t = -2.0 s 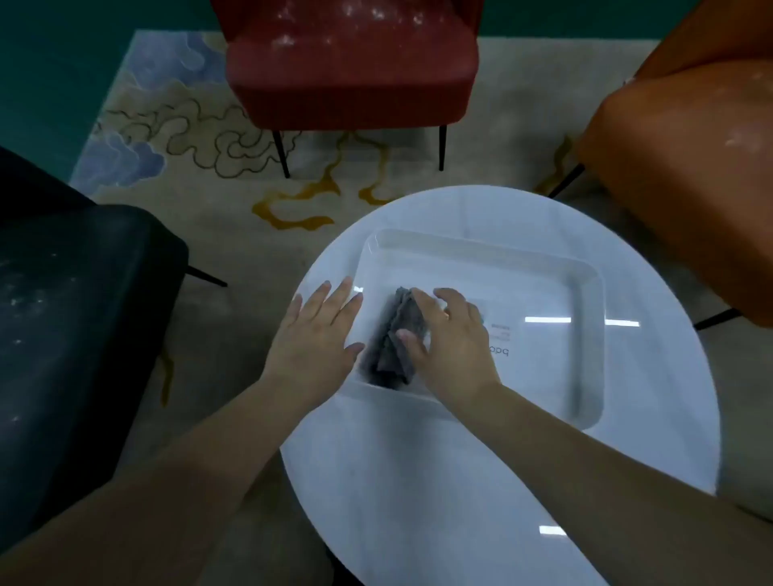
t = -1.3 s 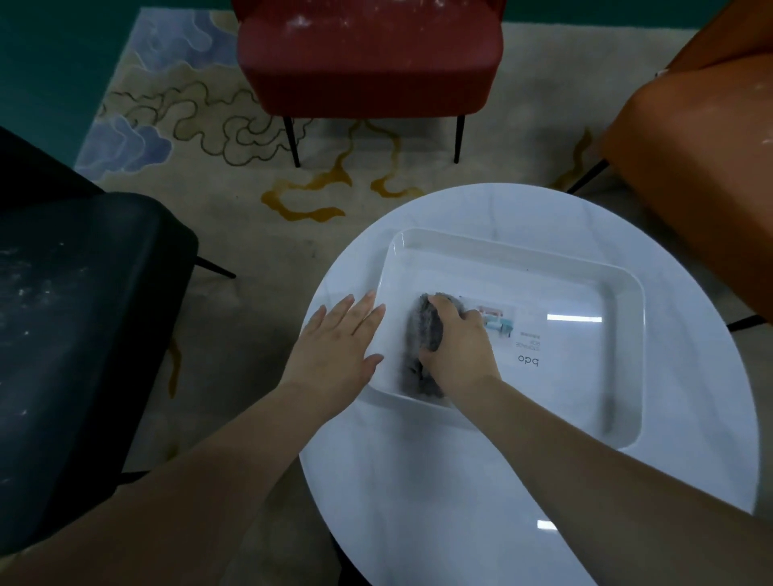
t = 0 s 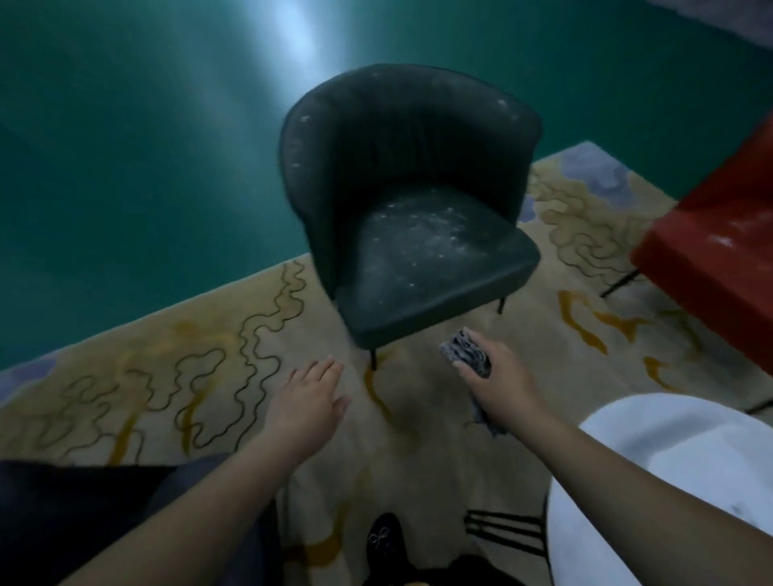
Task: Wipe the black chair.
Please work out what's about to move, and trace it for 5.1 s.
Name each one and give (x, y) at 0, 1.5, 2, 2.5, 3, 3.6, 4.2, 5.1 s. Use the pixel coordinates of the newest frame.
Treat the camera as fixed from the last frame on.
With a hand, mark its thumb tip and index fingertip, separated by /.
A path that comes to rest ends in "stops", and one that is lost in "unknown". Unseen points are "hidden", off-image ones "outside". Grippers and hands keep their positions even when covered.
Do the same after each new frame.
gray rag: (470, 359) outside outside outside outside outside outside outside
left hand: (350, 391)/(340, 354) outside outside outside outside outside outside outside
right hand: (455, 360)/(465, 326) outside outside outside outside outside outside outside

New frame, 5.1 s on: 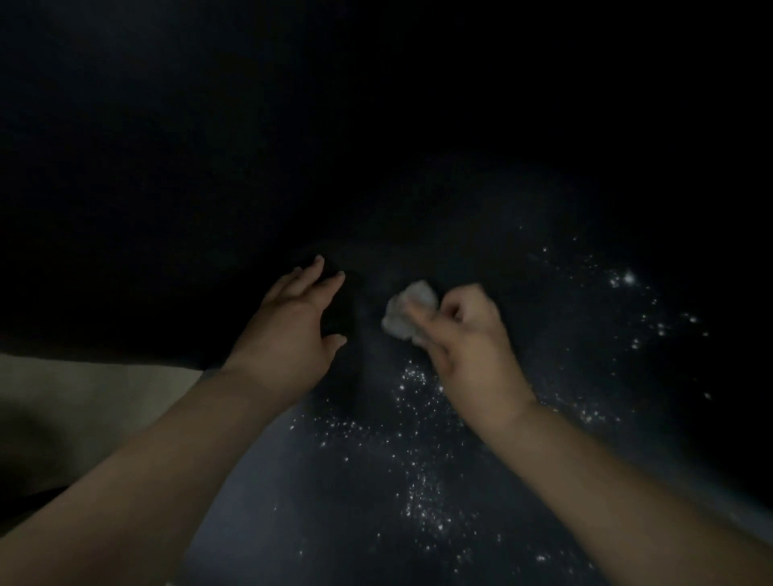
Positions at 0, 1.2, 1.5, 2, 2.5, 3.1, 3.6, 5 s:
gray rag: (411, 312) (352, 389) (356, 356) (298, 387) (289, 428) (295, 412) (271, 527) (428, 476)
left hand: (346, 326)/(342, 256) (270, 400)/(275, 337) (253, 422)/(248, 353) (268, 482)/(242, 375) (257, 486)/(239, 382) (244, 511)/(231, 409) (244, 555)/(229, 444) (343, 527)/(321, 433)
right hand: (411, 328)/(411, 318) (370, 404)/(342, 378) (366, 378)/(352, 343) (320, 402)/(291, 370) (312, 437)/(272, 421) (312, 432)/(290, 401) (299, 543)/(250, 522) (453, 497)/(426, 462)

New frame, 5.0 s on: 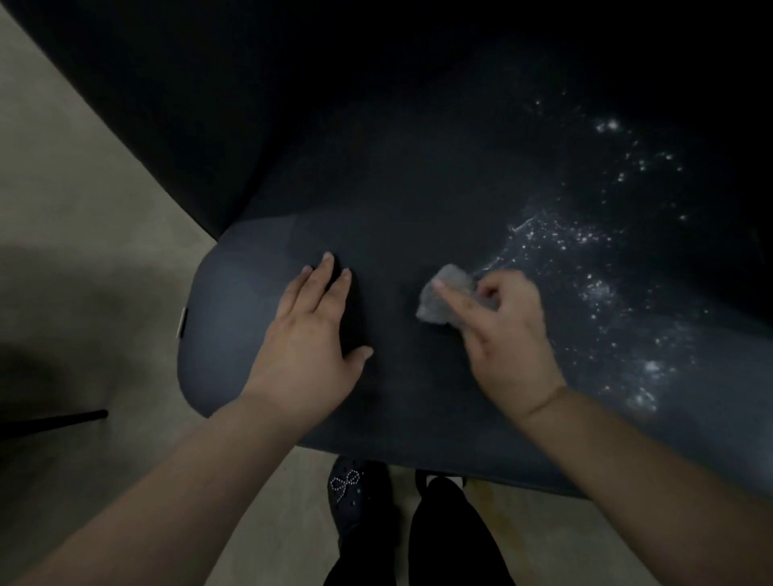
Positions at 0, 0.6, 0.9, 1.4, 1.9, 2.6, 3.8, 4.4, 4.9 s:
gray rag: (447, 297) (468, 289) (511, 243) (531, 235) (512, 209) (540, 140) (603, 150) (660, 117) (720, 173)
left hand: (373, 344)/(348, 258) (393, 311)/(373, 225) (390, 308)/(372, 223) (439, 293)/(415, 207) (476, 251)/(449, 166) (503, 187)/(476, 111) (551, 179)/(533, 105) (563, 197)/(552, 122) (563, 201)/(558, 124)
right hand: (470, 316)/(445, 280) (491, 314)/(467, 271) (527, 264)/(515, 223) (544, 257)/(536, 213) (526, 224)/(509, 190) (546, 160)/(538, 117) (592, 165)/(595, 141) (663, 122)/(673, 131) (709, 187)/(710, 161)

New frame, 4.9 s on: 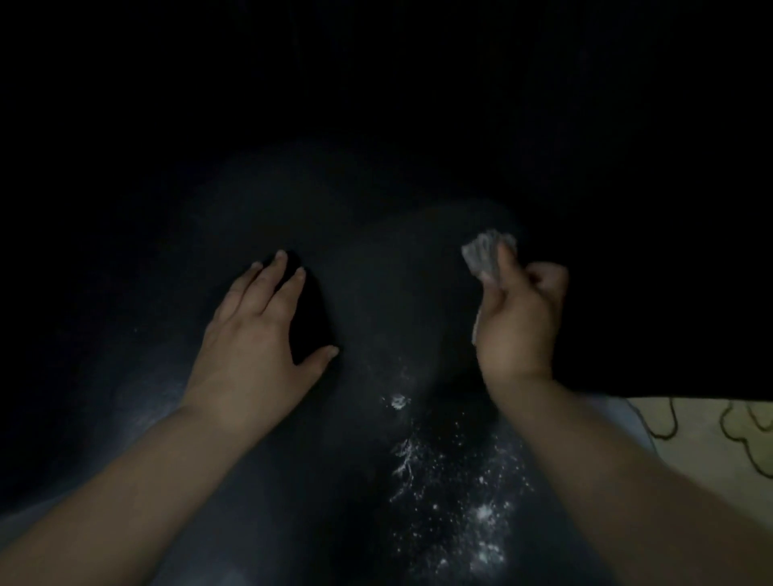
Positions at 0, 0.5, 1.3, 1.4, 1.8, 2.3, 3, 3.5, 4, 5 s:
gray rag: (488, 257) (453, 328) (408, 316) (365, 373) (374, 411) (454, 385) (443, 459) (427, 455) (417, 563) (540, 501)
left hand: (334, 351)/(299, 265) (335, 363)/(307, 278) (324, 426)/(294, 335) (323, 433)/(293, 340) (331, 477)/(298, 380) (346, 512)/(310, 413) (341, 552)/(310, 456) (344, 574)/(311, 481) (359, 585)/(328, 492) (384, 549)/(361, 465)
right hand: (485, 273)/(473, 249) (450, 348)/(441, 320) (391, 344)/(405, 345) (365, 395)/(353, 371) (396, 424)/(356, 404) (469, 399)/(452, 371) (467, 464)/(435, 445) (446, 478)/(422, 448) (435, 569)/(400, 553) (555, 526)/(544, 485)

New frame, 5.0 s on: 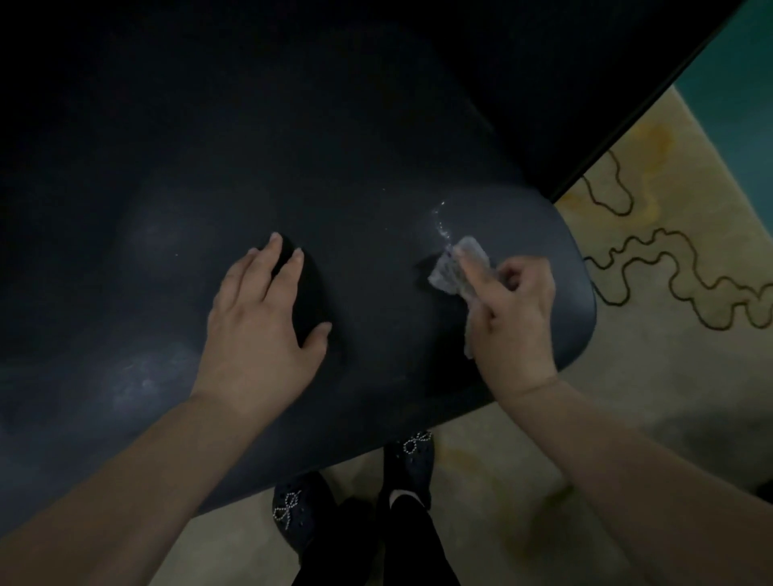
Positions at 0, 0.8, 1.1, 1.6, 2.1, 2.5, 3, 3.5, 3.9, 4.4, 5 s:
gray rag: (460, 269) (419, 229) (461, 193) (441, 217) (487, 180) (451, 170) (482, 152) (470, 120) (419, 51) (378, 28) (327, 65)
left hand: (324, 326)/(294, 253) (345, 285)/(314, 214) (343, 285)/(314, 215) (343, 285)/(315, 213) (342, 286)/(316, 213) (343, 283)/(317, 213) (343, 283)/(319, 215) (343, 281)/(322, 214) (341, 299)/(325, 215) (337, 283)/(323, 213) (337, 283)/(322, 214)
right hand: (476, 292)/(461, 251) (439, 254)/(418, 212) (476, 218)/(464, 169) (464, 244)/(445, 191) (493, 194)/(505, 158) (460, 192)/(460, 157) (475, 170)/(512, 134) (470, 139)/(495, 111) (427, 61)/(436, 39) (389, 38)/(382, 3) (351, 65)/(329, 37)

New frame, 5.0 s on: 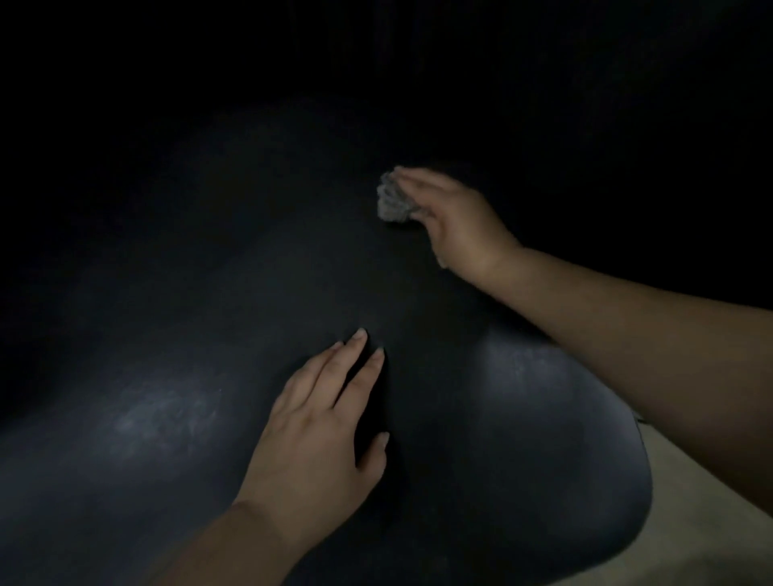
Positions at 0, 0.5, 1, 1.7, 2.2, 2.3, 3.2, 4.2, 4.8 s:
gray rag: (396, 199) (404, 208) (490, 306) (491, 428) (488, 453) (435, 464) (302, 293) (43, 191) outside
left hand: (384, 443)/(375, 357) (387, 438)/(374, 355) (380, 433)/(364, 350) (313, 493)/(296, 413) (273, 526)/(260, 445) (254, 523)/(236, 443) (142, 548)/(99, 476) (55, 573)/outside outside
right hand: (421, 204)/(403, 174) (432, 214)/(415, 180) (502, 335)/(503, 299) (504, 457)/(510, 411) (495, 482)/(512, 438) (439, 496)/(450, 447) (316, 313)/(308, 278) (71, 179)/(64, 193) (28, 514)/outside

